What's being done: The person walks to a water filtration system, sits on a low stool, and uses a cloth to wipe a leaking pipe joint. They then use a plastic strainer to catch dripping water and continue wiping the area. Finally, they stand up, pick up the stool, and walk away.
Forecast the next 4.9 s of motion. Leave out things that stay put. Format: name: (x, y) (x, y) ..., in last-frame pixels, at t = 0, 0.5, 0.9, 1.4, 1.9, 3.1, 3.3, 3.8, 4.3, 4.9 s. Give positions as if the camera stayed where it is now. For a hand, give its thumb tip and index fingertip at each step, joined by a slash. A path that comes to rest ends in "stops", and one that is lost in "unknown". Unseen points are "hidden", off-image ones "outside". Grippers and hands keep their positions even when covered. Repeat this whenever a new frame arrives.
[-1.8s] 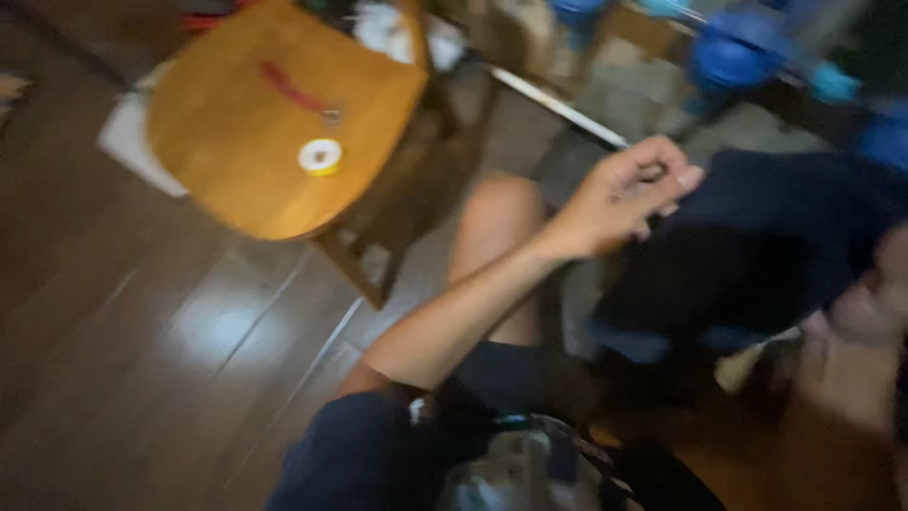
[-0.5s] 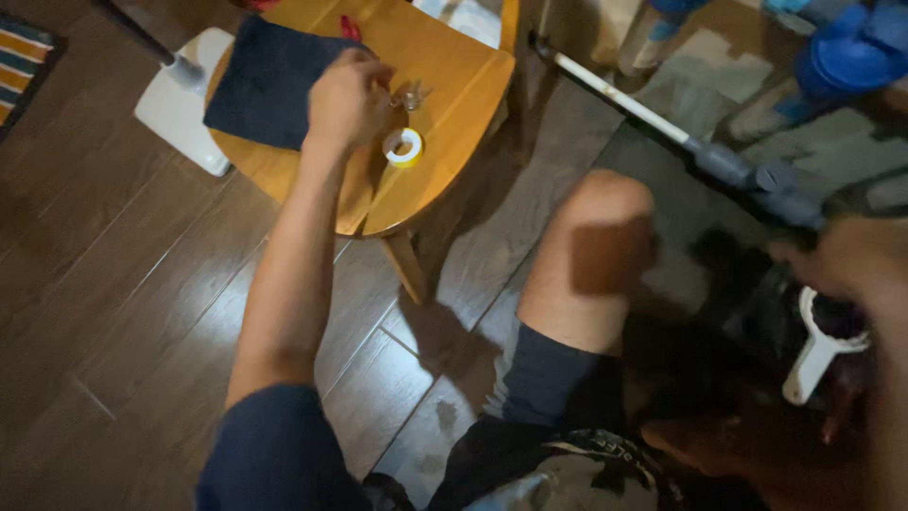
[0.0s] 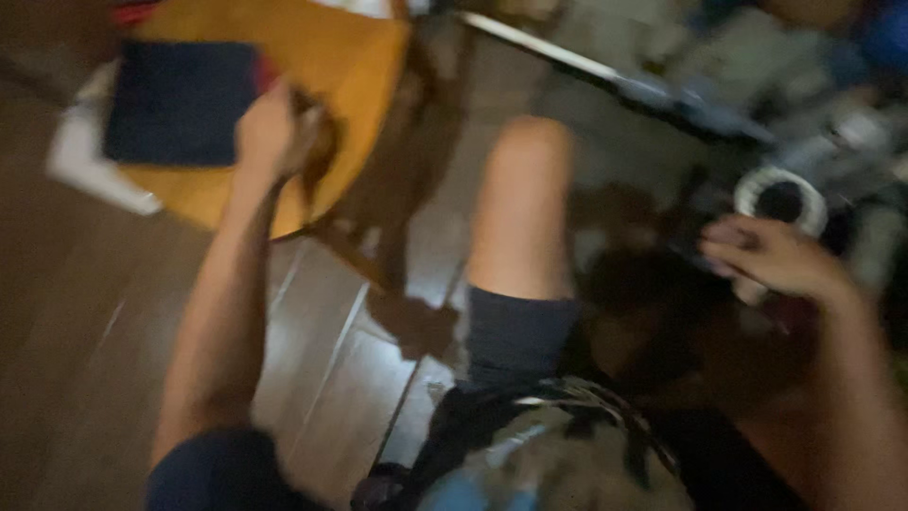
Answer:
yellow and white tape roll: hidden hidden hidden (683, 367) (739, 422) outside outside outside outside outside
red key strap: (265, 74) hidden hidden hidden (723, 374) outside outside outside outside outside
red and rainbow collapsible stool: hidden (606, 368) (606, 368) (606, 368) (606, 368) (538, 410) (542, 410) (511, 408) (338, 305) (297, 381)
right hand: (715, 251)/(715, 241) (649, 299)/(656, 288) (633, 300)/(639, 311) (728, 337)/(716, 326) (761, 400)/(729, 393) (534, 422)/(567, 402) (536, 415)/(561, 396) (598, 389)/(610, 354) (394, 229)/(407, 177) (330, 375)/(338, 344)

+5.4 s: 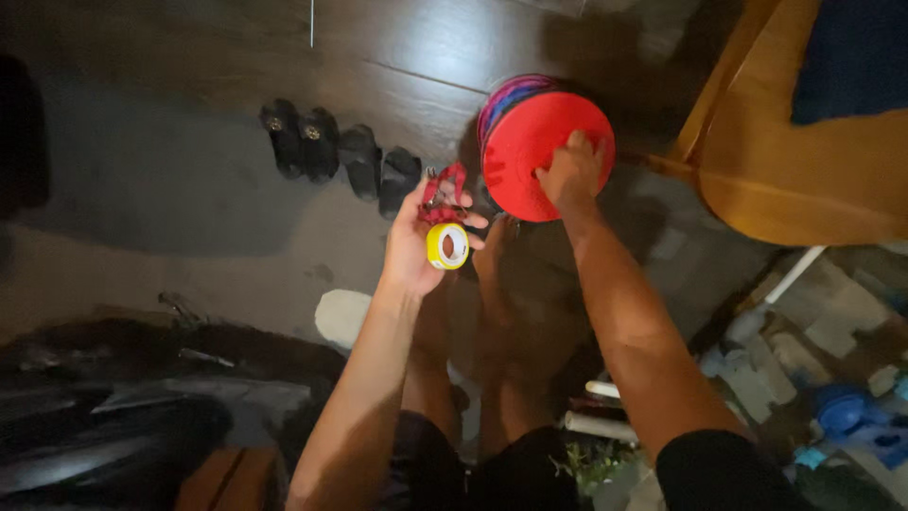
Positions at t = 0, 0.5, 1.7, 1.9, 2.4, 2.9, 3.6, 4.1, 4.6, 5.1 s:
yellow and white tape roll: (448, 246) (442, 215) hidden hidden hidden hidden hidden hidden hidden hidden
red key strap: (444, 196) (409, 144) hidden hidden hidden hidden hidden hidden hidden hidden
left hand: (416, 185)/(453, 188) (361, 119)/(416, 124) unknown
right hand: (536, 174)/(558, 160) (542, 194)/(551, 181) unknown

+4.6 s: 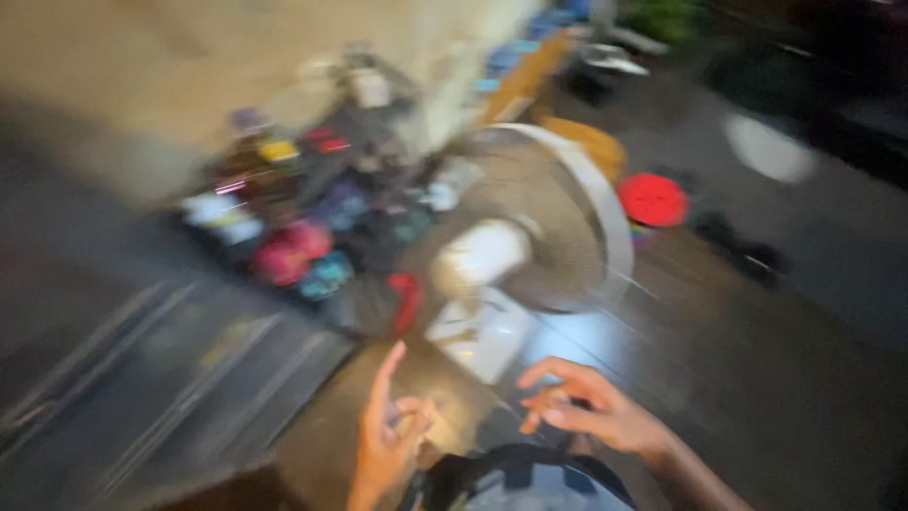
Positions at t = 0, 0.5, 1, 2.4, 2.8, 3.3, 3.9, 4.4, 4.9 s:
red and rainbow collapsible stool: (651, 203) (651, 203) (651, 203) (804, 165) (842, 114) (738, 72) outside outside (774, 12)
left hand: (432, 405)/(403, 352) (803, 333)/(805, 312) (678, 238)/(665, 242) (823, 185)/(791, 197) outside/(883, 106) outside outside (735, 32)/(717, 32) (845, 37)/(837, 49)
right hand: (550, 416)/(535, 394) (826, 448)/(828, 448) (783, 343)/(782, 340) (823, 186)/(825, 187) (875, 140)/(871, 143) (794, 53)/(783, 62) outside outside (707, 9)/(689, 36)

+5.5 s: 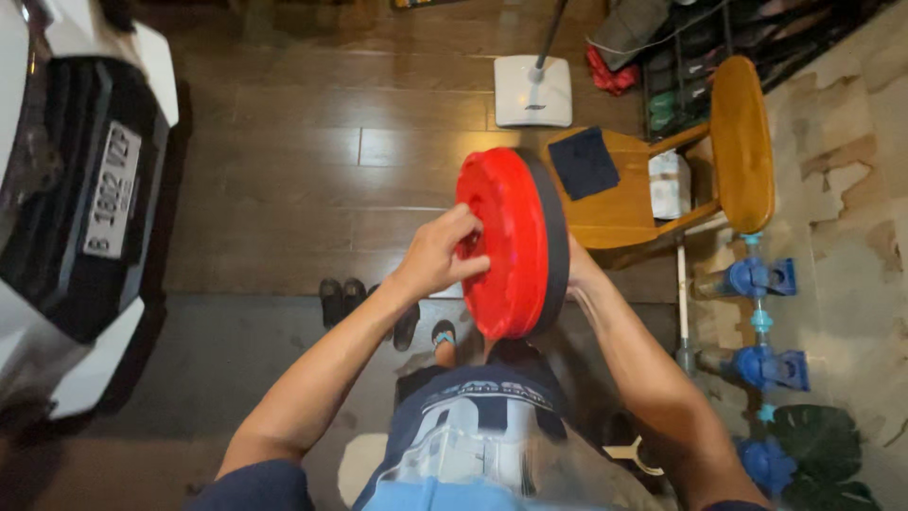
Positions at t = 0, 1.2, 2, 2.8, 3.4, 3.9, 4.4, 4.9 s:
red and rainbow collapsible stool: (511, 243) (46, 506) outside outside outside outside outside outside
left hand: (488, 262)/(478, 233) outside outside outside outside outside outside outside
right hand: (527, 227)/(506, 212) (175, 401)/(202, 394) outside outside outside outside outside outside

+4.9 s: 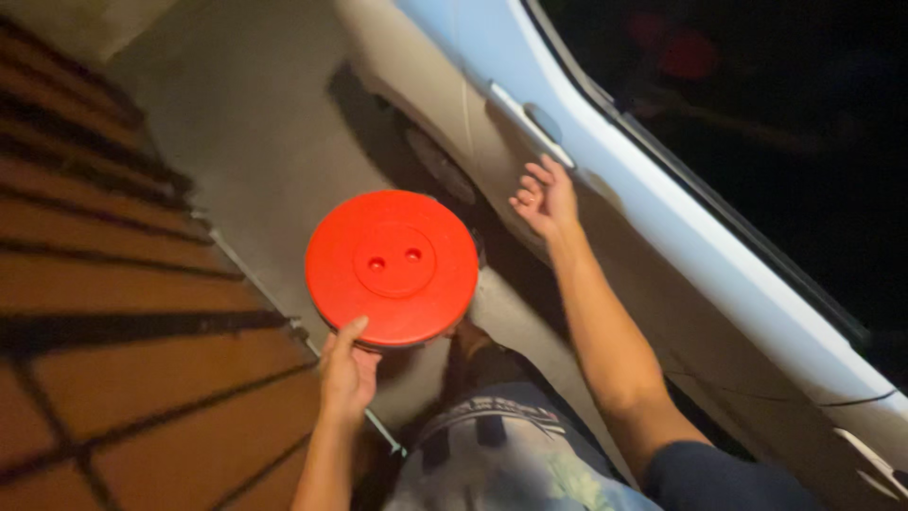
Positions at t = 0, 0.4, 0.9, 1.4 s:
red and rainbow collapsible stool: (392, 268) (346, 170) (295, 119) (370, 165)
white rear car door: (653, 213) (662, 212) (598, 302) (514, 461)
left hand: (361, 322)/(360, 304) (304, 190)/(324, 185) (242, 113)/(259, 112) (330, 137)/(345, 143)
right hand: (546, 150)/(527, 161) (545, 123)/(539, 134) (507, 257)/(501, 258) (405, 437)/(418, 439)

